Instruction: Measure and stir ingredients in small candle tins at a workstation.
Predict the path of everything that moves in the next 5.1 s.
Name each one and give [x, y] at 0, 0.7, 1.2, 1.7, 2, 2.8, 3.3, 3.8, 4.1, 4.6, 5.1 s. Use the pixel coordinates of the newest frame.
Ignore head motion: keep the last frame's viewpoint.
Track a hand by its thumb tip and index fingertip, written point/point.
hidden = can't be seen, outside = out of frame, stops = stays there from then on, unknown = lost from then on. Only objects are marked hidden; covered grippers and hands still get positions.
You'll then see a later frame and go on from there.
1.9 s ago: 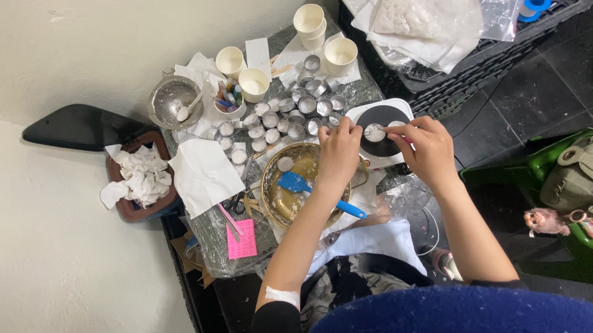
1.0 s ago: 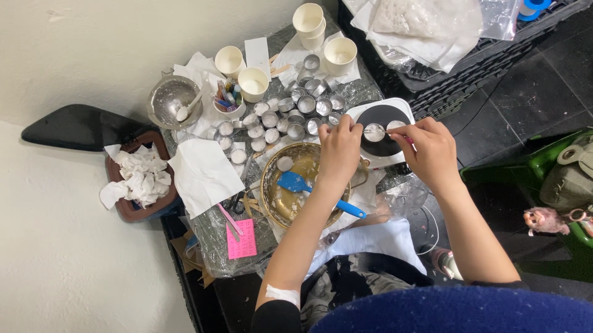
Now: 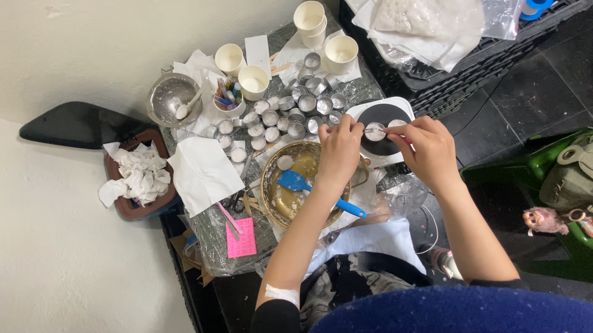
metal tweezers: [366, 131] [364, 133] [368, 135] [368, 136] [368, 135] [368, 136] [367, 136] [363, 135] [364, 134] [365, 134] [356, 141]
left hand: [354, 136]/[360, 129] [353, 140]/[358, 131] [357, 141]/[361, 133] [358, 141]/[361, 138] [360, 139]/[361, 136] [358, 140]/[360, 137] [359, 141]/[360, 135] [358, 141]/[357, 133] [357, 137]/[357, 131] [356, 134]/[359, 130] [350, 147]/[348, 140]
right hand: [391, 137]/[390, 132] [396, 139]/[393, 130] [396, 140]/[394, 129] [402, 131]/[401, 125] [403, 126]/[402, 120] [402, 119]/[401, 115] [397, 124]/[395, 119] [399, 129]/[397, 124] [399, 129]/[395, 123] [398, 130]/[396, 123] [406, 128]/[412, 113]

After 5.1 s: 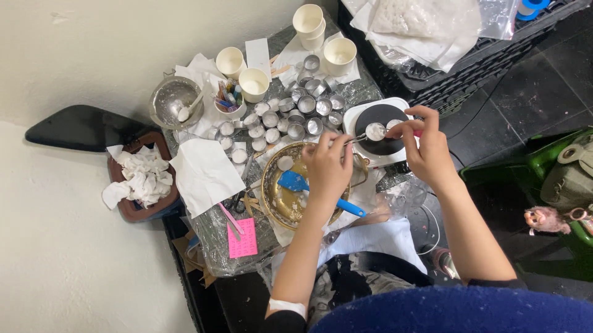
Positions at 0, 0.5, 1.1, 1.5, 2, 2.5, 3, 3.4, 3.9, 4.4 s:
pink-handled metal pick: [406, 133] [417, 154] [427, 137] [424, 139] [425, 133] [423, 132] [424, 132] [424, 129] [428, 128] [433, 129]
metal tweezers: [356, 140] [307, 183] [305, 192] stops
left hand: [350, 146]/[349, 139] [307, 192]/[305, 183] [306, 197]/[304, 190] stops
right hand: [405, 127]/[411, 112] [425, 154]/[439, 140] [431, 131]/[437, 123] [429, 134]/[433, 125] [430, 129]/[434, 119] [428, 127]/[432, 117] [430, 127]/[436, 117] [429, 124]/[433, 116] [433, 123]/[436, 116] [437, 124]/[440, 117]

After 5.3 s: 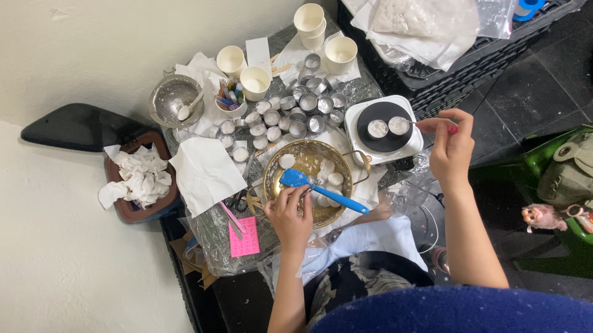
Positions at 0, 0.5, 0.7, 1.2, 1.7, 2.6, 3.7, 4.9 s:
pink-handled metal pick: [435, 126] [432, 125] [431, 126] [432, 127] [429, 126] [431, 124] [432, 125] [439, 139]
right hand: [442, 120]/[444, 113] [439, 119]/[441, 112] [436, 122]/[438, 113] [440, 121]/[441, 113] [436, 121]/[437, 113] [436, 118]/[438, 110] [437, 119]/[439, 113] [448, 132]/[450, 124]

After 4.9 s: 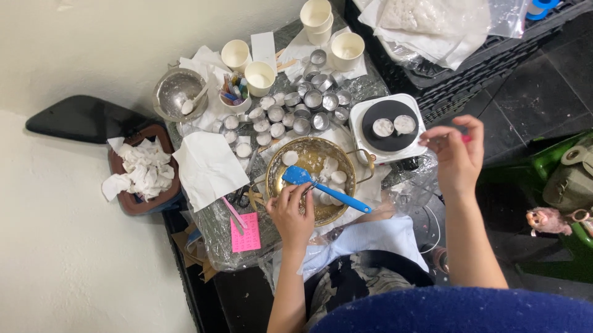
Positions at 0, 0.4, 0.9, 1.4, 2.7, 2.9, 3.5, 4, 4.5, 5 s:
pink-handled metal pick: [445, 138] [371, 184] [387, 182] [440, 122] [438, 126] stops
right hand: [454, 131]/[456, 124] [378, 182]/[374, 175] [395, 178]/[394, 173] [448, 118]/[448, 110] [446, 124]/[446, 115] stops

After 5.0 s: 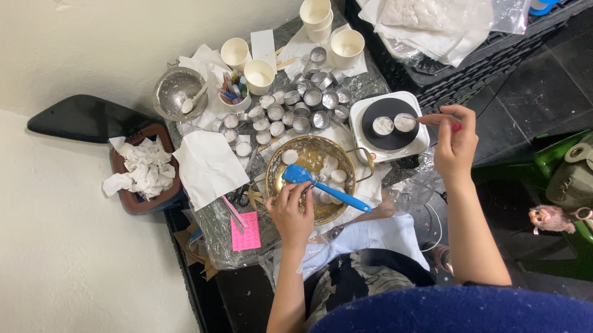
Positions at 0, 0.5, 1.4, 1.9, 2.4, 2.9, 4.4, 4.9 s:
metal tweezers: [309, 185] [310, 185] [310, 185] [310, 185] [372, 140] [397, 130] stops
left hand: [311, 190]/[309, 184] [311, 191]/[309, 184] [311, 191]/[309, 184] [310, 191]/[308, 184] [368, 146]/[369, 139] [386, 134]/[389, 130] stops

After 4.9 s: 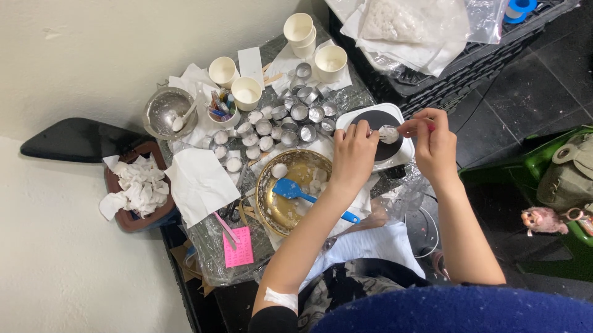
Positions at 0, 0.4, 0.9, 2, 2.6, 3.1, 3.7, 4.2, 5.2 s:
pink-handled metal pick: [415, 129] [421, 128] [426, 128] [369, 192] [369, 184] [435, 151] [420, 132] [421, 133] [425, 132]
metal tweezers: [382, 136] [382, 135] [381, 135] [287, 173] [287, 171] [295, 170] [309, 169] [308, 172] [300, 177]
left hand: [370, 142]/[374, 137] [370, 142]/[375, 135] [369, 142]/[373, 137] [288, 178]/[285, 171] [288, 178]/[286, 171] [295, 176]/[293, 169] [305, 179]/[303, 171] [304, 181]/[303, 173] [299, 184]/[297, 176]
right hand: [421, 119]/[418, 116] [429, 119]/[428, 115] [435, 120]/[433, 114] [379, 190]/[375, 188] [376, 176]/[366, 172] [447, 143]/[443, 138] [430, 127]/[426, 121] [431, 127]/[426, 123] [436, 127]/[431, 122]

